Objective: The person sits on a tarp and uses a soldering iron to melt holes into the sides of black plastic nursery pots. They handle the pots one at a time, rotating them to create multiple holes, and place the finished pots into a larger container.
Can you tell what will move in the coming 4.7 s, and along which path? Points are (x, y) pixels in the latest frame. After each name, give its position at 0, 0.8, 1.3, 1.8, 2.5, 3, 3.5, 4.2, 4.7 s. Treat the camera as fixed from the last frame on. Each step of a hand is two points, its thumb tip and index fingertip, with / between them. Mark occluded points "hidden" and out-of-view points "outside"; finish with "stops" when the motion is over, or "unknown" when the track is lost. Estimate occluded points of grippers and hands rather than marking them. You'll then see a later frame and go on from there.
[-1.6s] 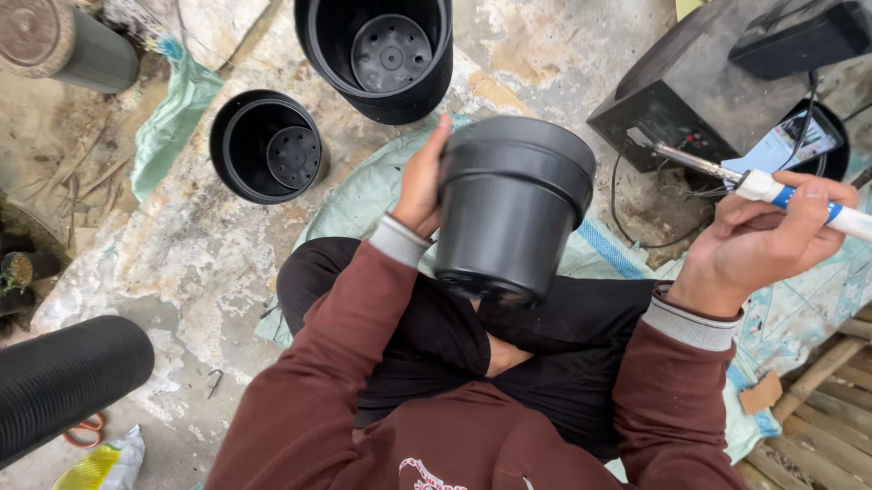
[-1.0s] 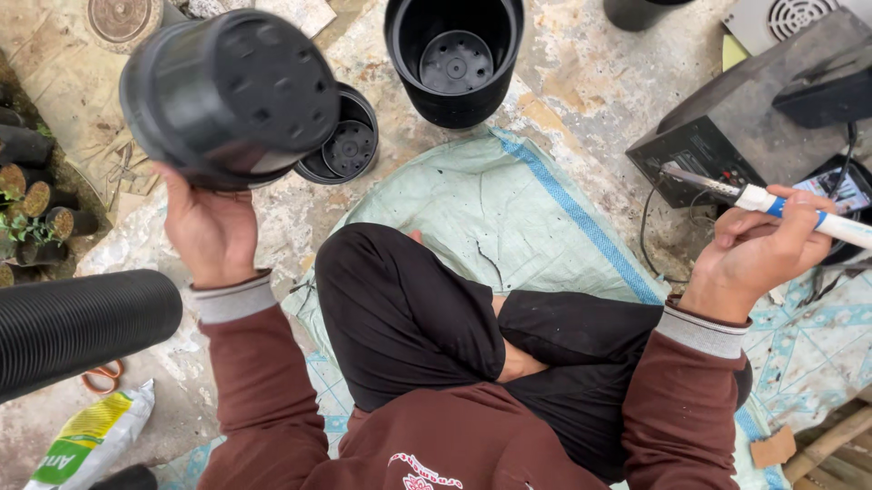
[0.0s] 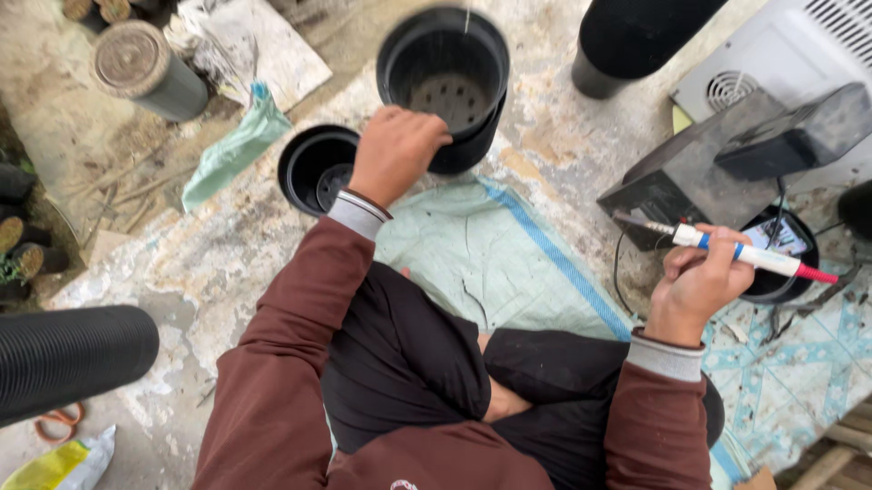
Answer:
white soldering iron with red end: (722, 246) (703, 232) (712, 236) (742, 270) (657, 264) (628, 262) (624, 259) (615, 243) (607, 241)
dusty black pot with marked rim: (443, 75) (444, 74) (455, 47) (571, 212) (538, 233) stops
black plastic nursery pot: (456, 136) (456, 136) (494, 73) (576, 249) (531, 266) stops
left hand: (451, 141)/(441, 133) (469, 137)/(455, 130) (461, 107)/(439, 93) (558, 249)/(551, 190) (541, 212)/(522, 222) (535, 200)/(514, 219) stops
right hand: (727, 230)/(709, 236) (705, 219)/(693, 223) (722, 226)/(712, 218) (750, 264)/(745, 238) (634, 245)/(631, 246) (605, 244)/(605, 244) (602, 242)/(603, 243) (589, 231)/(589, 234) (581, 228)/(584, 233)

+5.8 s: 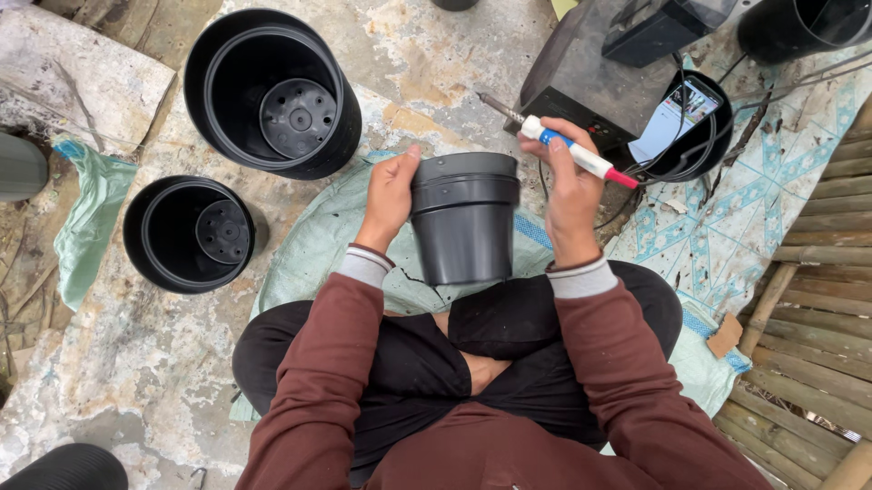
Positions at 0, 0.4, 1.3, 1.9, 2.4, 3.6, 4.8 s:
white soldering iron with red end: (561, 143) (536, 151) (512, 156) (574, 153) (610, 167) (642, 192) (583, 216)
dusty black pot with marked rim: (463, 184) (464, 180) (456, 207) (446, 210) (446, 203) (447, 227) (472, 206)
black plastic nursery pot: (463, 231) (459, 237) (451, 253) (448, 248) (451, 241) (459, 267) (476, 244)
left hand: (416, 139)/(416, 174) (357, 146)/(398, 137) (426, 181)/(415, 205) (423, 168)/(416, 194) (428, 163)/(422, 188) (469, 269)/(467, 221) (472, 231)/(467, 181)
right hand: (556, 139)/(545, 123) (550, 144)/(526, 137) (506, 153)/(497, 141) (566, 142)/(559, 148) (598, 145)/(584, 142) (737, 168)/(665, 201) (630, 191)/(592, 228)

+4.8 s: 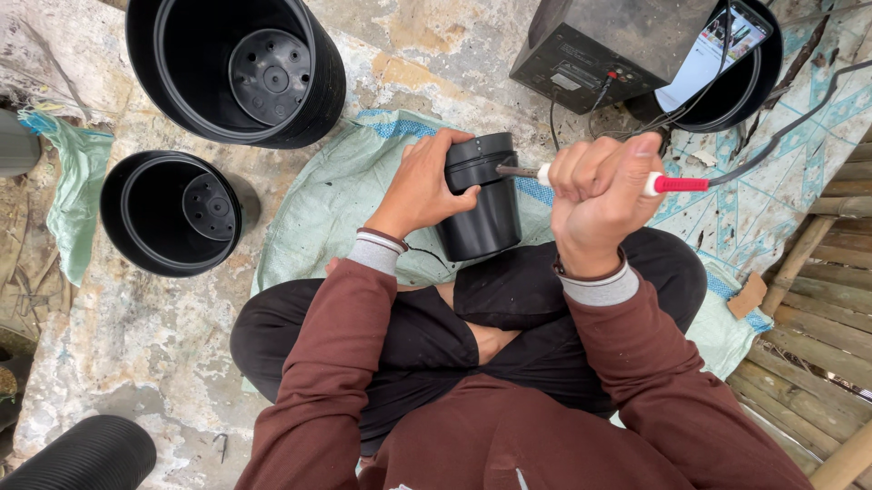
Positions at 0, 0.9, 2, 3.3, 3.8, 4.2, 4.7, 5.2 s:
white soldering iron with red end: (599, 177) (587, 177) (567, 166) (563, 115) (547, 128) (566, 112) (612, 168) (595, 169)
dusty black pot with marked rim: (474, 166) (476, 166) (475, 168) (444, 170) (443, 141) (462, 146) (477, 154) (480, 155)
black plastic nursery pot: (480, 208) (481, 208) (480, 210) (451, 238) (441, 198) (469, 196) (484, 196) (485, 196)
left hand: (475, 194)/(467, 138) (479, 194)/(470, 138) (480, 195)/(470, 141) (394, 220)/(378, 141) (429, 213)/(378, 99) (467, 201)/(463, 133) (475, 188)/(469, 131) (478, 189)/(472, 129)
right hand: (657, 145)/(609, 190) (630, 141)/(594, 184) (588, 123)/(567, 173) (536, 104)/(509, 104) (498, 151)/(505, 135) (525, 97)/(520, 106) (664, 134)/(618, 178) (638, 139)/(601, 180)

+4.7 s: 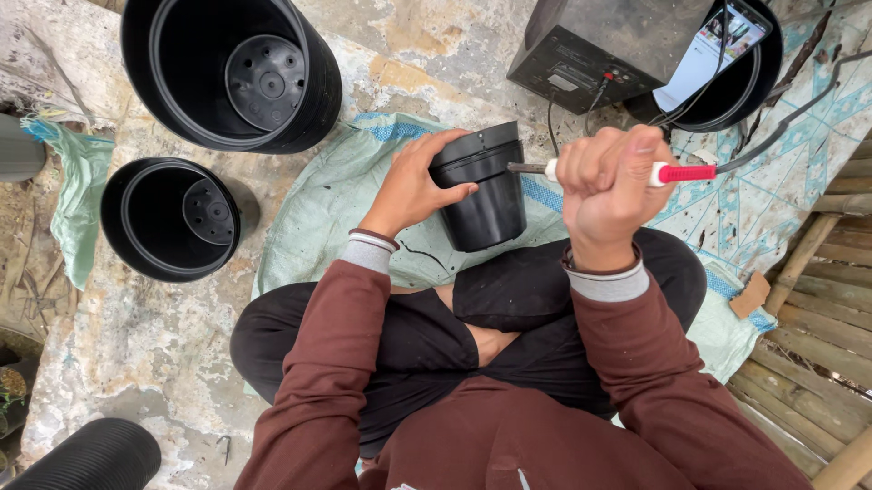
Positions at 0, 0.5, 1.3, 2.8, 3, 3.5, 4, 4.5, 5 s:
white soldering iron with red end: (606, 171) (590, 172) (576, 174) (566, 170) (714, 174) (723, 155) (708, 146) (671, 158) (634, 141)
dusty black pot with marked rim: (474, 157) (477, 158) (477, 158) (473, 155) (456, 151) (278, 145) outside (85, 230) (128, 10)
black plastic nursery pot: (481, 199) (483, 199) (483, 199) (480, 197) (464, 199) (254, 196) outside (172, 209) (160, 213)
left hand: (473, 190)/(466, 133) (476, 191)/(469, 132) (476, 191)/(470, 133) (469, 185)/(458, 131) (437, 182)/(429, 131) (219, 219)/(238, 148) outside (177, 247)/(149, 231) (228, 122)/(227, 100)
right hand: (657, 137)/(613, 181) (631, 143)/(596, 183) (607, 142)/(581, 186) (599, 136)/(576, 176) (808, 157)/(721, 191) (833, 122)/(741, 166) (814, 100)/(722, 158) (755, 106)/(678, 162) (686, 79)/(646, 136)

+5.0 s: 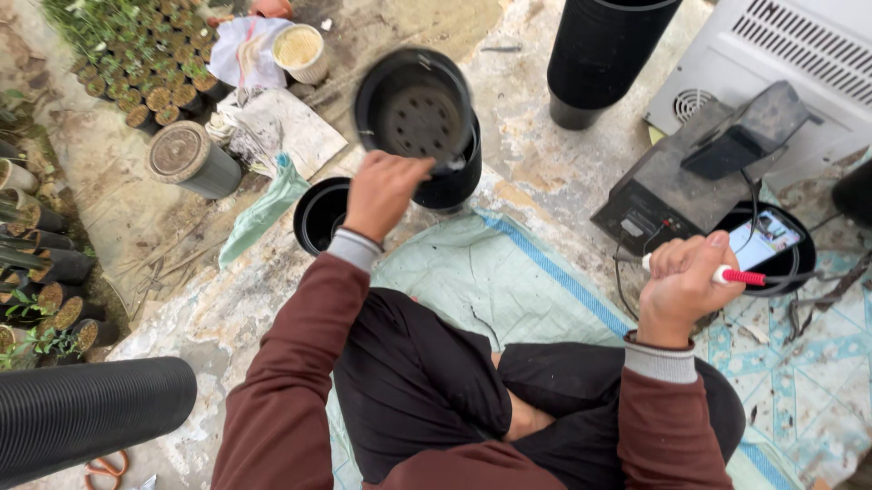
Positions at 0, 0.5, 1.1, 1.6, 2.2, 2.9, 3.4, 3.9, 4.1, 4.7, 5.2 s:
white soldering iron with red end: (685, 268) (678, 260) (678, 265) (683, 269) (666, 264) (594, 254) (667, 259) (685, 280) (672, 286) (653, 286) (648, 285)
dusty black pot with marked rim: (413, 112) (429, 131) (426, 130) (414, 110) (531, 235) (531, 245) (548, 293) (566, 289) (566, 286) stops
black plastic nursery pot: (450, 166) (450, 166) (435, 162) (423, 131) (572, 260) (538, 284) (546, 321) (564, 318) (563, 314) stops
left hand: (423, 176)/(430, 165) (459, 175)/(445, 167) (454, 171)/(443, 167) (445, 156)/(433, 155) (524, 292)/(507, 244) (514, 293)/(519, 252) (539, 307)/(541, 268) (561, 276)/(560, 269) (550, 263)/(555, 266) (562, 256)/(573, 262) (563, 255)/(573, 261)
right hand: (726, 233)/(695, 269) (719, 225)/(686, 260) (719, 231)/(685, 266) (724, 237)/(691, 272) (671, 236)/(659, 246) (561, 251)/(575, 244) (653, 228)/(639, 257) (725, 254)/(688, 290) (712, 265)/(677, 300) (686, 264)/(663, 296) (682, 262)/(661, 296)

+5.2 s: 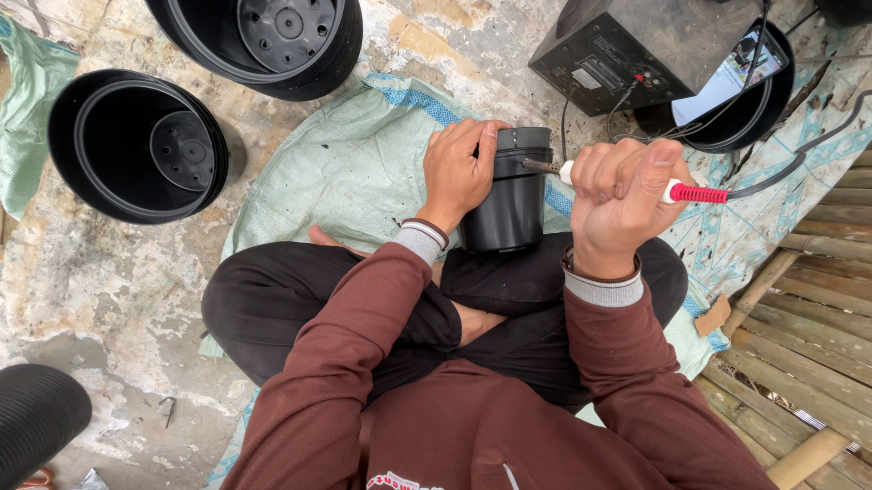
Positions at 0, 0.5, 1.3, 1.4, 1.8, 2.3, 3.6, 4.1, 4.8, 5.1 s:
white soldering iron with red end: (620, 181) (611, 178) (597, 172) (597, 171) (597, 169) (675, 179) (587, 120) (657, 192) (611, 185) (606, 182)
dusty black pot with marked rim: (503, 161) (502, 159) (502, 158) (502, 159) (503, 160) (494, 166) (479, 143) (484, 158) stops
black plastic nursery pot: (501, 201) (501, 200) (502, 200) (502, 200) (503, 202) (489, 208) (474, 196) (483, 204) stops
left hand: (494, 126)/(506, 129) (492, 125)/(505, 127) (494, 124)/(505, 128) (493, 124)/(505, 128) (492, 126)/(505, 131) (476, 117)/(467, 145) (435, 106)/(426, 141) (457, 113)/(450, 150) (474, 114)/(469, 143) (476, 114)/(469, 147)
right hand: (675, 151)/(632, 190) (657, 145)/(618, 186) (627, 133)/(602, 178) (630, 130)/(602, 177) (623, 127)/(594, 171) (743, 163)/(676, 187) (545, 106)/(544, 112) (706, 168)/(653, 211) (655, 157)/(614, 202) (646, 153)/(609, 199)

